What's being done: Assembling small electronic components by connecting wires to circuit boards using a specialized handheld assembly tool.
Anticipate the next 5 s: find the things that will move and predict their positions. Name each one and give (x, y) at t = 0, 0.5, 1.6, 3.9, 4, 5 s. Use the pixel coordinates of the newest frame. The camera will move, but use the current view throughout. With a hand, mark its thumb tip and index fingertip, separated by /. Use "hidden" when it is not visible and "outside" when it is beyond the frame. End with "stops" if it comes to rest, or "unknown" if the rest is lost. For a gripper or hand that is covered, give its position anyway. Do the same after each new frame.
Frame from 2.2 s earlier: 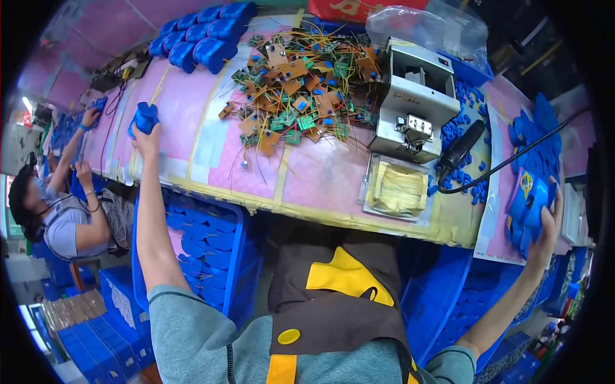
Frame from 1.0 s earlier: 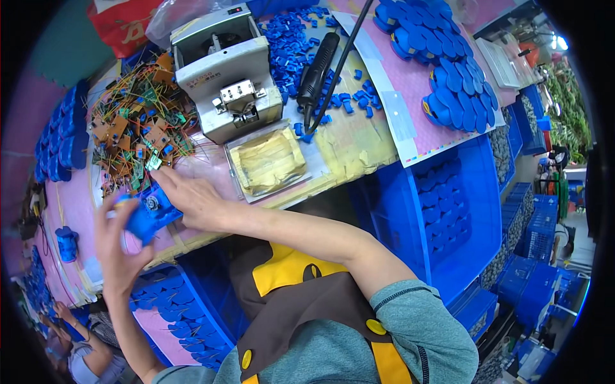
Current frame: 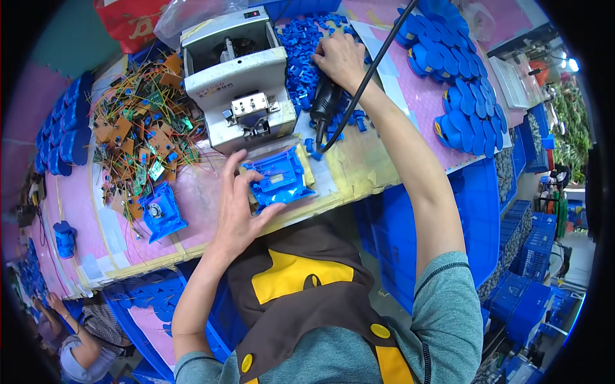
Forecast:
blue casing back half: (278, 179) (283, 175) (271, 176) (355, 209) stops
left hand: (277, 208)/(257, 175) (280, 204)/(251, 153) (271, 202)/(244, 152) unknown
right hand: (313, 57)/(321, 54) (342, 46)/(346, 45) (275, 171)/(275, 168) unknown

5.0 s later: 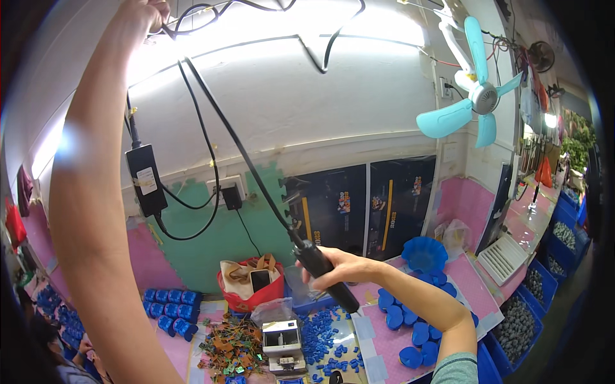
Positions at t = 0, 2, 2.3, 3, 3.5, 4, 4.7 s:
black electric screwdriver: (327, 276) (290, 318) (280, 322) (328, 336) (288, 309) (293, 297) (294, 319)
black power cord: (223, 117) (300, 99) (203, 102) (246, 103) (233, 101) (246, 105) (244, 111)
left hand: outside/(154, 3) outside outside outside (218, 14)/(214, 8) (226, 20)/(212, 13) (220, 31)/(227, 16)
right hand: (315, 288)/(298, 265) outside outside outside (249, 3)/(251, 3) (242, 14)/(248, 9) (243, 7)/(250, 1)

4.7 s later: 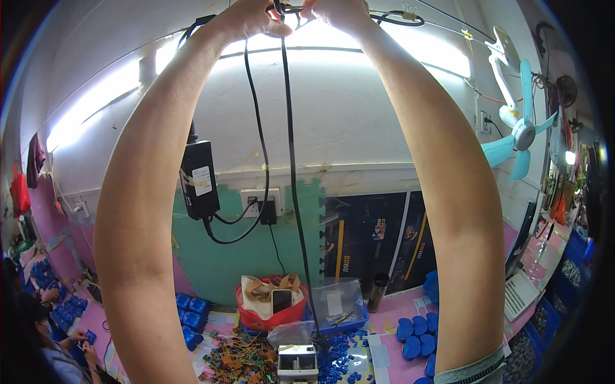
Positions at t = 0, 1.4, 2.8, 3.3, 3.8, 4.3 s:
black electric screwdriver: (322, 348) (330, 353) (331, 363) (327, 358) (327, 361) (326, 355)
black power cord: (289, 120) (285, 108) (293, 119) (304, 123) (305, 122) (308, 118)
left hand: (281, 26)/(289, 12) (276, 2)/(266, 4) outside/(278, 6) (290, 8)/(279, 11) (285, 2)/(278, 9) (287, 4)/(284, 6)
right hand: (305, 6)/(312, 1) (392, 5)/(402, 7) (246, 76)/(249, 90) (312, 68)/(301, 97) (317, 57)/(315, 88) (305, 59)/(302, 81)

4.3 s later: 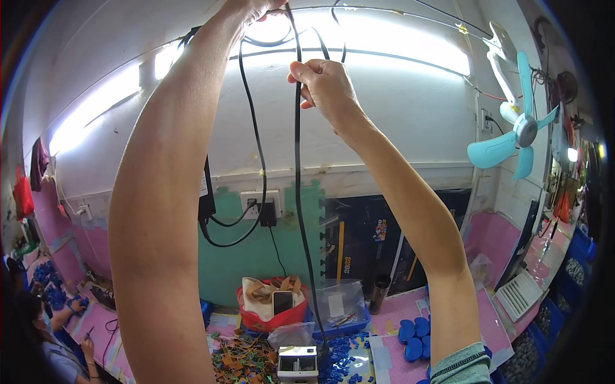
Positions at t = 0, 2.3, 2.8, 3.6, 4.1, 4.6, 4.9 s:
black electric screwdriver: (325, 357) (314, 353) (317, 345) (317, 351) (314, 354) (323, 348) (323, 348)
black power cord: (298, 120) (299, 159) (300, 125) (301, 130) (296, 136) (341, 280) (341, 280)
left hand: (274, 5)/(271, 7) (288, 35)/(291, 34) (280, 17)/(285, 14) (278, 17)/(283, 15) (272, 20)/(270, 7) (206, 319)/(195, 296) outside/(218, 379)

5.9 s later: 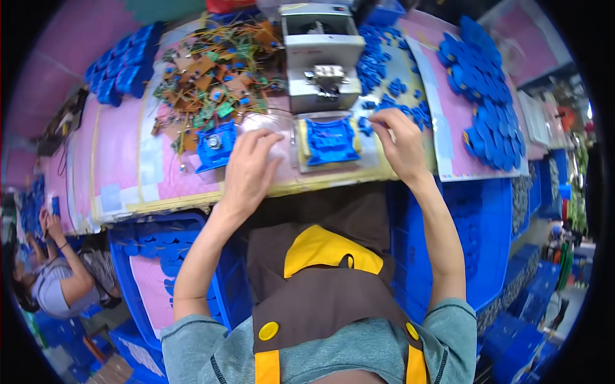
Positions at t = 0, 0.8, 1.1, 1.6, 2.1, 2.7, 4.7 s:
blue casing back half: (330, 140) (330, 140) (330, 140) (330, 140) (330, 140) (330, 140) (304, 152)
wired green and brown circuit board assembly: hidden outside (193, 13) (306, 125) (301, 158) (313, 147) (322, 137)
left hand: (275, 160)/(278, 137) outside (176, 28)/(199, 17) (277, 142)/(283, 130) (281, 146)/(291, 134) (292, 147)/(287, 134) (295, 129)/(296, 118)
right hand: (376, 124)/(374, 118) (330, 119)/(326, 112) (318, 101)/(312, 95) (334, 100)/(291, 120) (299, 154)/(293, 150) (316, 158)/(322, 151) (309, 127)/(316, 124)

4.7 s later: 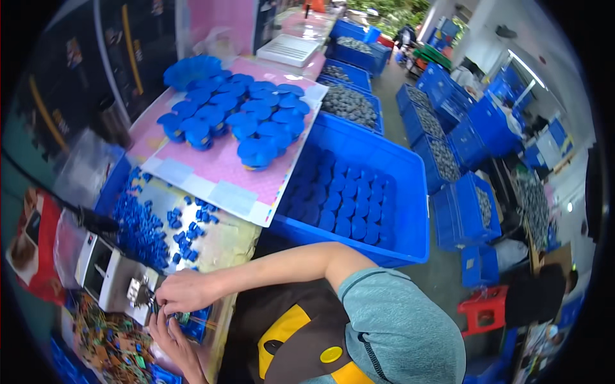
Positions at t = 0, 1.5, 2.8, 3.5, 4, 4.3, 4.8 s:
blue casing back half: (194, 324) (188, 315) (181, 315) (187, 312) (192, 306) stops
black electric screwdriver: (98, 223) hidden (80, 254) (100, 303) (99, 321) (100, 327) (122, 306)
wired green and brown circuit board assembly: (184, 316) (184, 322) (176, 315) (182, 311) (186, 304) stops
left hand: (173, 320)/(166, 311) (210, 317)/(169, 304) (197, 312)/(154, 297) (205, 323)/(177, 310) (212, 326)/(183, 311) stops
right hand: (174, 316)/(175, 304) (193, 318)/(183, 307) (29, 148)/(44, 141) (85, 275)/(84, 241) (78, 226)/(73, 261) (95, 224)/(67, 268) (154, 265)/(115, 278)

